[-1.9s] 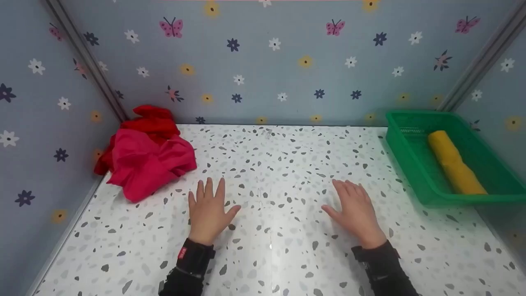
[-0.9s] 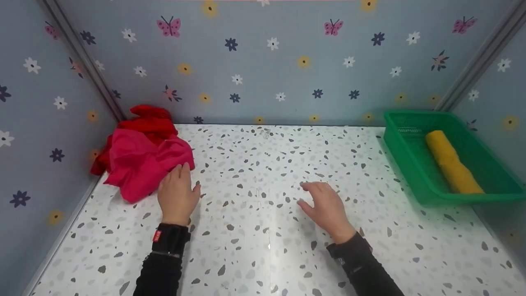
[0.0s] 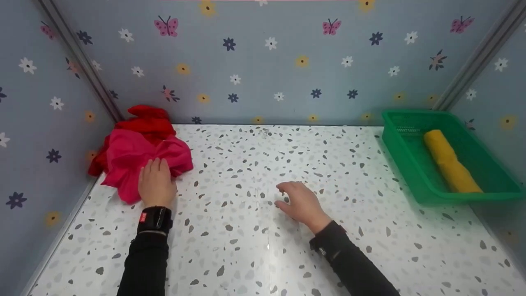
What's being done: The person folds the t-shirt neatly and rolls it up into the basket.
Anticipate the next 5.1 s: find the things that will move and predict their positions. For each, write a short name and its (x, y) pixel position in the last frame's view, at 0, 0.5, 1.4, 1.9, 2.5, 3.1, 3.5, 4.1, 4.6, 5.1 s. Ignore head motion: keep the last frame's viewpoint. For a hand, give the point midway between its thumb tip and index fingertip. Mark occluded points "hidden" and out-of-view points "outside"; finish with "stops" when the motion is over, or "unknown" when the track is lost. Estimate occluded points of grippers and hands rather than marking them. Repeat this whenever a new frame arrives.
pink t-shirt: (143, 160) (146, 159) (176, 163) (205, 174) (224, 180) (235, 170) (242, 162) (247, 155) (254, 163) (251, 169)
left hand: (162, 165) (158, 169) (173, 167) (195, 175) (208, 181) (204, 165) (209, 155) (208, 138) (202, 125) (189, 129)
right hand: (271, 191) (268, 186) (267, 172) (263, 170) (265, 171) (284, 147) (291, 133) (299, 114) (303, 109) (294, 122)

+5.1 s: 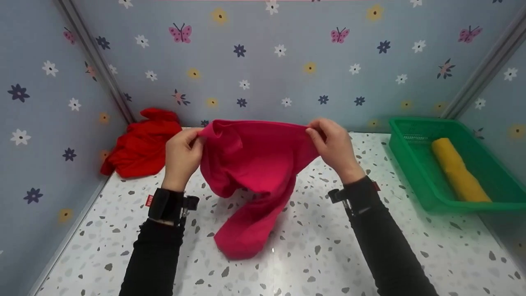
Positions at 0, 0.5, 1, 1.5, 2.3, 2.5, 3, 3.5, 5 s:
pink t-shirt: (259, 171) (247, 194) (242, 207) (241, 208) (241, 208) (241, 208) (239, 206) (239, 205) (274, 194)
left hand: (200, 131) (192, 155) (190, 173) (192, 170) (261, 198) (265, 208) (276, 223) (269, 224) (210, 161)
right hand: (301, 126) (279, 153) (270, 175) (277, 174) (293, 204) (292, 209) (291, 212) (290, 210) (322, 173)

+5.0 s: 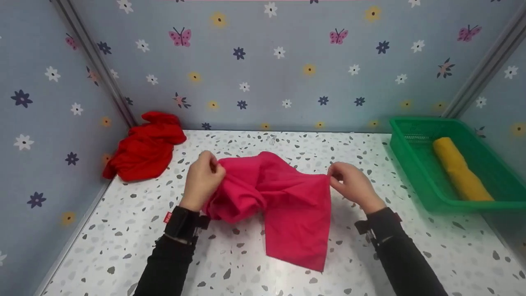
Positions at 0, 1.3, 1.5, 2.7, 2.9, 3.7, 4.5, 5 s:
pink t-shirt: (275, 196) (272, 172) (273, 174) (277, 194) (269, 137) (267, 163) (267, 164) (269, 170)
left hand: (211, 163) (169, 137) (169, 143) (201, 151) (190, 93) (209, 168) (205, 182) (204, 191)
right hand: (323, 174) (371, 138) (374, 142) unknown

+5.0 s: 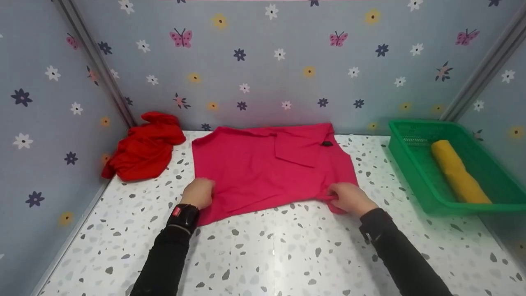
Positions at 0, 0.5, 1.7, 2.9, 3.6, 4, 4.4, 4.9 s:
pink t-shirt: (268, 171) (272, 178) (275, 183) (273, 186) (273, 186) (273, 187) (272, 174) (279, 157)
left hand: (203, 192) (203, 200) (202, 203) (209, 202) (205, 181) (207, 185) (203, 164) (194, 127)
right hand: (325, 195) (330, 209) (331, 219) (329, 205) (331, 191) (333, 195) (341, 161) (364, 123)

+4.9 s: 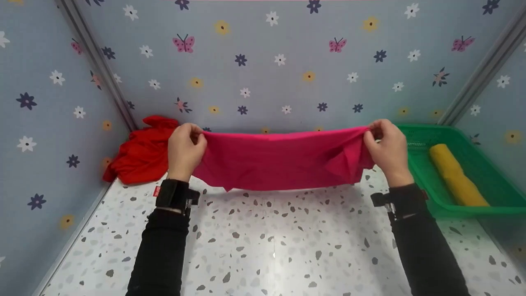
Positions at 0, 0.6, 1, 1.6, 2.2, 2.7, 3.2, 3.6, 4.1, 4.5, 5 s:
pink t-shirt: (279, 160) (288, 164) (286, 162) (279, 185) (280, 185) (281, 185) (279, 183) (278, 183) (276, 184) (279, 190) (279, 194)
left hand: (196, 131) (200, 127) (195, 129) (201, 167) (205, 168) (265, 177) (292, 207) (284, 203) (275, 195) (268, 194) (258, 198)
right hand: (363, 126) (371, 120) (354, 128) (305, 186) (315, 184) (341, 169) (332, 171) (326, 181) (319, 196) (312, 213) (311, 187)

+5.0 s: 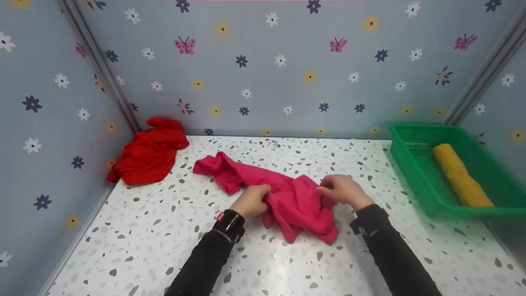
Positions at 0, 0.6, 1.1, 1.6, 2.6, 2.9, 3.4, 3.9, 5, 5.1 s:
pink t-shirt: (279, 194) (276, 194) (276, 196) (288, 175) (284, 175) (268, 195) (258, 196) (263, 197) (255, 193) (255, 193)
left hand: (259, 199) (250, 202) (244, 195) (216, 160) (207, 151) (202, 165) (204, 156) (256, 174) (284, 207) (283, 207)
right hand: (312, 187) (302, 177) (318, 175) (372, 140) (371, 143) (329, 169) (296, 200) (293, 205) stops

